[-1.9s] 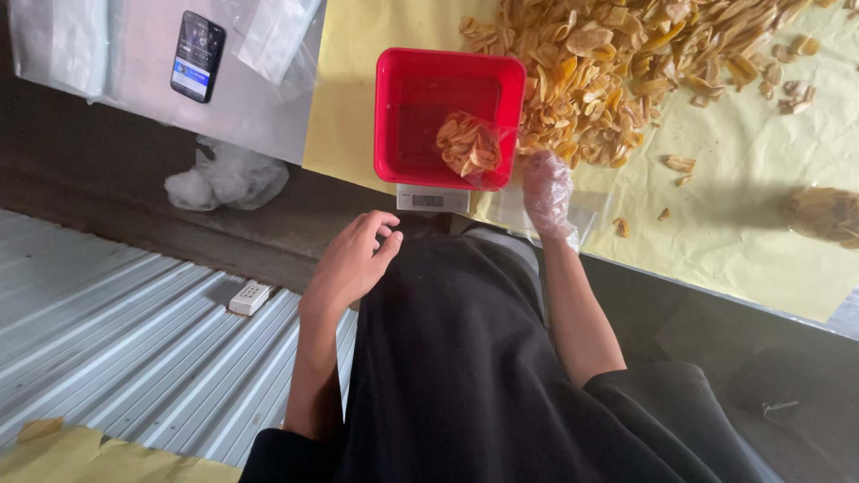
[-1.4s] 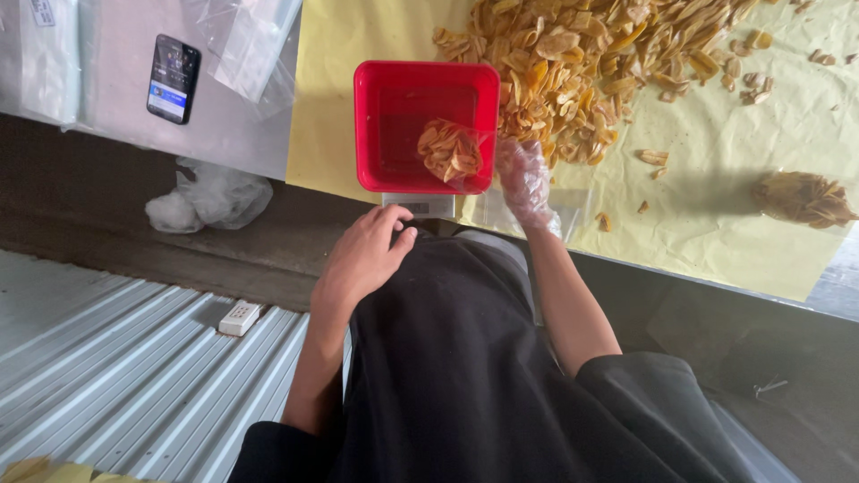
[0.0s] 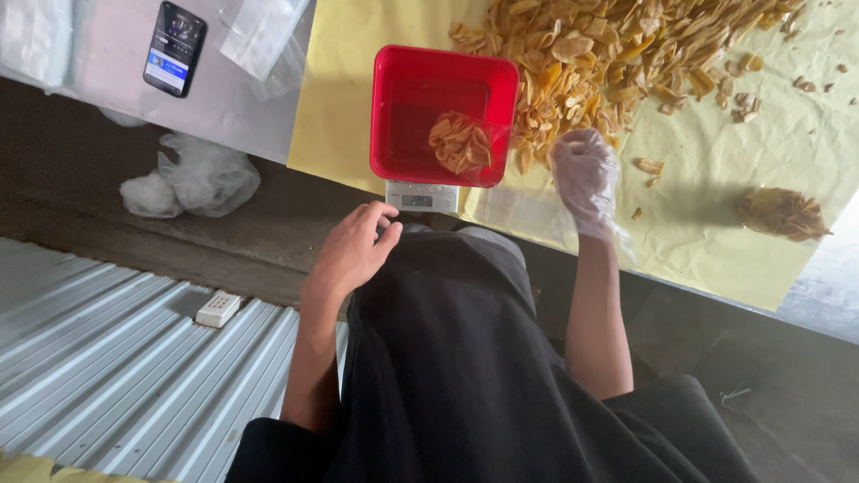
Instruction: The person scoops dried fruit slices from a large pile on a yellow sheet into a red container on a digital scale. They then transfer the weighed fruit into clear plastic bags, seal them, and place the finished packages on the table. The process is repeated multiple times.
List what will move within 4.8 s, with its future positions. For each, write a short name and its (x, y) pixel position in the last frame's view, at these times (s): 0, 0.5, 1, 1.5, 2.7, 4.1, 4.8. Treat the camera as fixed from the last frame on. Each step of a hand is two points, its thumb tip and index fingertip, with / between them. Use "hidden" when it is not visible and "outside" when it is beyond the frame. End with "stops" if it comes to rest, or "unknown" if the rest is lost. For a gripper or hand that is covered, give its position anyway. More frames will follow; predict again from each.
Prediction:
left hand: (398, 224)/(391, 213) (383, 234)/(376, 223) (395, 230)/(386, 218) (385, 227)/(378, 216) (387, 221)/(379, 209) stops
right hand: (556, 143)/(561, 142) (505, 173)/(507, 157) (520, 146)/(525, 139) (528, 166)/(543, 160) (557, 155)/(570, 153) (511, 159)/(518, 153) (533, 156)/(536, 153)

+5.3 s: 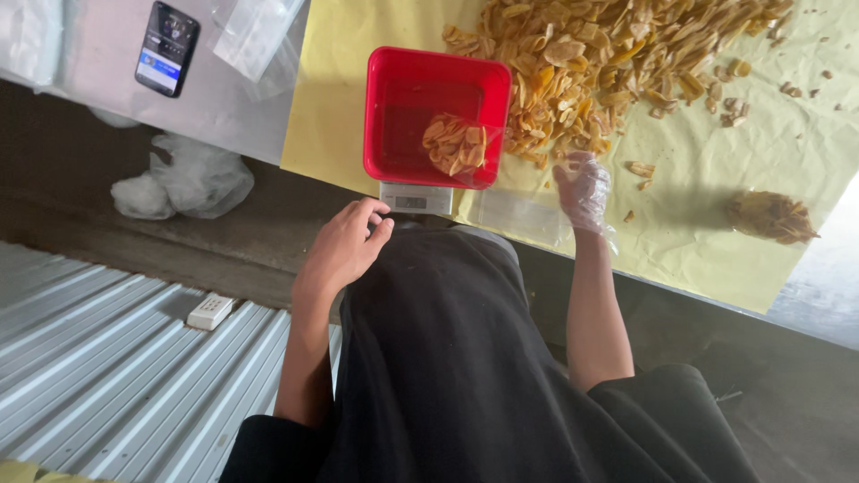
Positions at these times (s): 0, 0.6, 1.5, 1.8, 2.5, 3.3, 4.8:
left hand: (389, 221)/(382, 210) (394, 223)/(387, 212) (400, 229)/(391, 216) (398, 232)/(390, 221) (402, 231)/(396, 218) (397, 227)/(390, 213) (410, 227)/(403, 214)
right hand: (555, 167)/(569, 156) (541, 163)/(552, 156) (539, 152)/(549, 147) (550, 148)/(564, 133) (586, 133)/(596, 126) (535, 154)/(533, 144) (543, 162)/(561, 148)

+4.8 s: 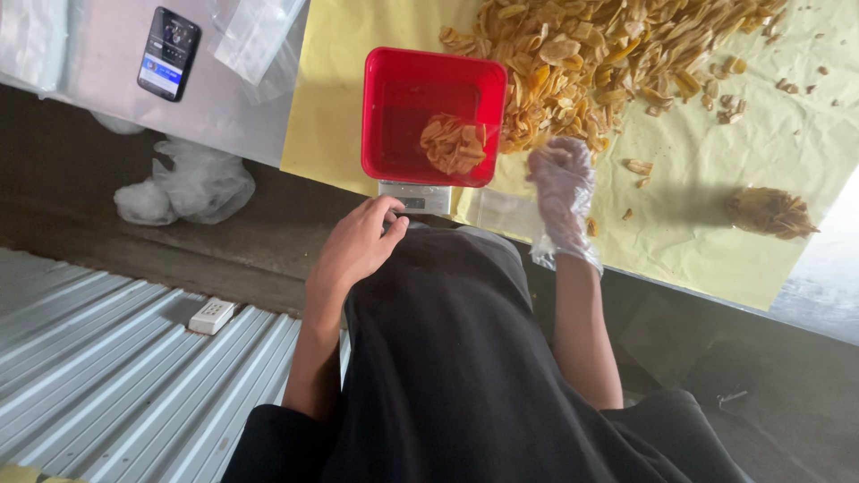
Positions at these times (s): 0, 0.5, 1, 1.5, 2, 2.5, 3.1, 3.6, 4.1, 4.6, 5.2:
clear plastic bag of dried fruit slices: (454, 145) (454, 145) (454, 145) (454, 145) (448, 129) (554, 127) (847, 192) (743, 193) (822, 169) outside outside
left hand: (403, 220)/(397, 208) (382, 216)/(376, 204) (385, 210)/(379, 199) (390, 199)/(384, 191) (451, 133)/(444, 127) (544, 146)/(529, 144) (698, 171)/(682, 157) (627, 251)/(607, 240) (596, 232)/(578, 223) (607, 257)/(588, 252) (701, 271)/(680, 266)
right hand: (533, 155)/(549, 142) (496, 147)/(502, 143) (521, 151)/(528, 148) (500, 141)/(513, 136) (481, 119)/(490, 117) (566, 180)/(589, 154) outside (756, 223)/(767, 217) outside outside outside

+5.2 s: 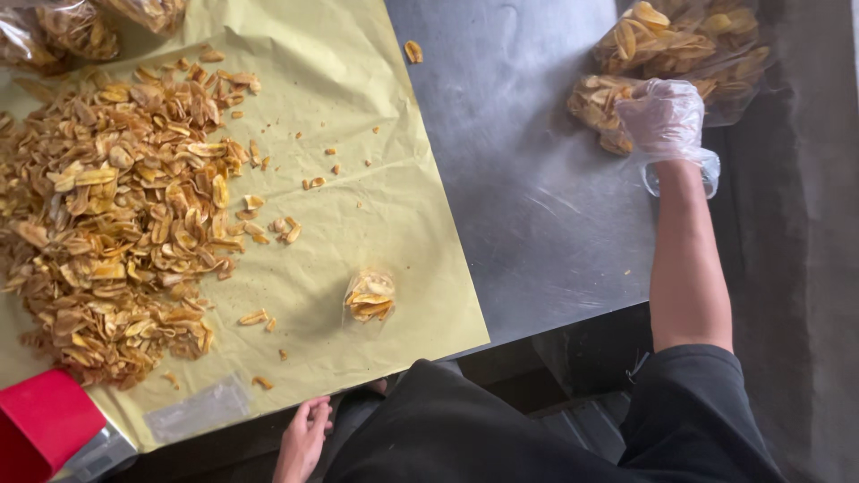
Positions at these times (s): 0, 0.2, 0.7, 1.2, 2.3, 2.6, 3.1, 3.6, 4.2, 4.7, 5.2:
clear plastic bag of dried fruit slices: (620, 127) (625, 140) (649, 129) (649, 129) hidden hidden hidden hidden hidden hidden hidden
clear plastic bag of dried fruit slices: (369, 297) (369, 297) (369, 297) (364, 313) (75, 475) (8, 460) (69, 404) (39, 417) (49, 414) stops
left hand: (325, 406)/(326, 400) (329, 400)/(329, 395) (335, 383)/(329, 378) (285, 445)/(281, 428) outside outside outside outside outside outside outside
right hand: (627, 102)/(635, 94) (634, 117)/(640, 106) (540, 204)/(542, 209) (348, 343)/(338, 339) outside outside outside outside (142, 439)/(139, 423) outside outside

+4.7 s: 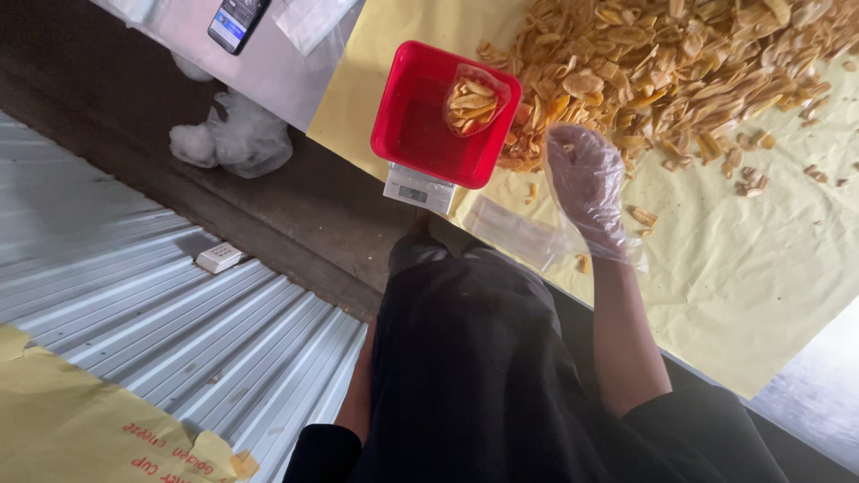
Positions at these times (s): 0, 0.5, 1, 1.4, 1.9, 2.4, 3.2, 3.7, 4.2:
left hand: (400, 292)/(397, 294) (380, 251)/(386, 247) (374, 275)/(383, 275) (352, 236)/(360, 234) (371, 248)/(379, 250) (374, 231)/(381, 232) (376, 225)/(381, 228) (456, 130)/(445, 104) (438, 124)/(430, 100)
right hand: (552, 138)/(554, 131) (479, 90)/(486, 91) (452, 107)/(443, 71) (467, 112)/(457, 82) (566, 64)/(570, 54) (690, 115)/(703, 94) (503, 66)/(496, 57) (456, 114)/(439, 88) (456, 112)/(459, 99)

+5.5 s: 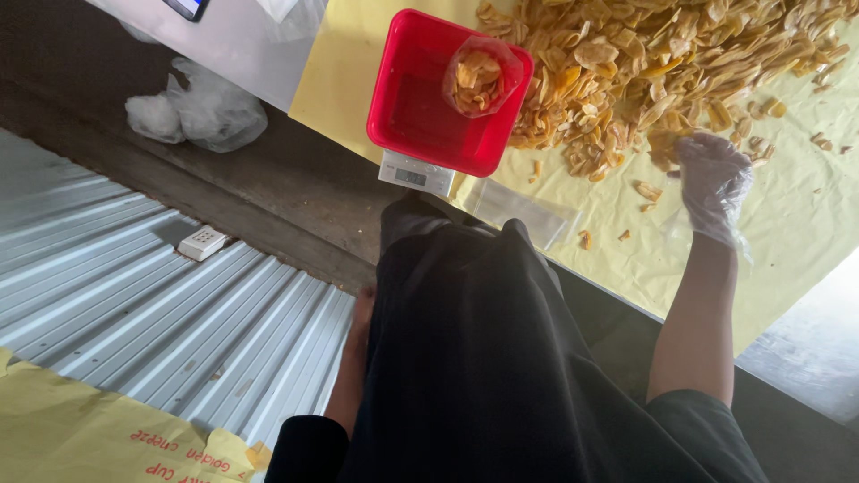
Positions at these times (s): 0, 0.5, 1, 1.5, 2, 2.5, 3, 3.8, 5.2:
dried fruit slice: hidden hidden hidden hidden (541, 62) (700, 119) hidden hidden hidden
left hand: (389, 272)/(390, 278) (373, 251)/(378, 253) (379, 261)/(385, 262) (369, 294)/(374, 292) (347, 251)/(353, 248) (371, 262)/(378, 264) (371, 269)/(375, 267) (353, 266)/(359, 263) (357, 266)/(363, 266)
right hand: (679, 142)/(685, 138) (691, 156)/(698, 159) (498, 91)/(495, 85) (473, 96)/(469, 83) (561, 73)/(561, 72) (724, 143)/(719, 132) (731, 170)/(719, 170) (467, 87)/(464, 81) (499, 136)/(514, 109)

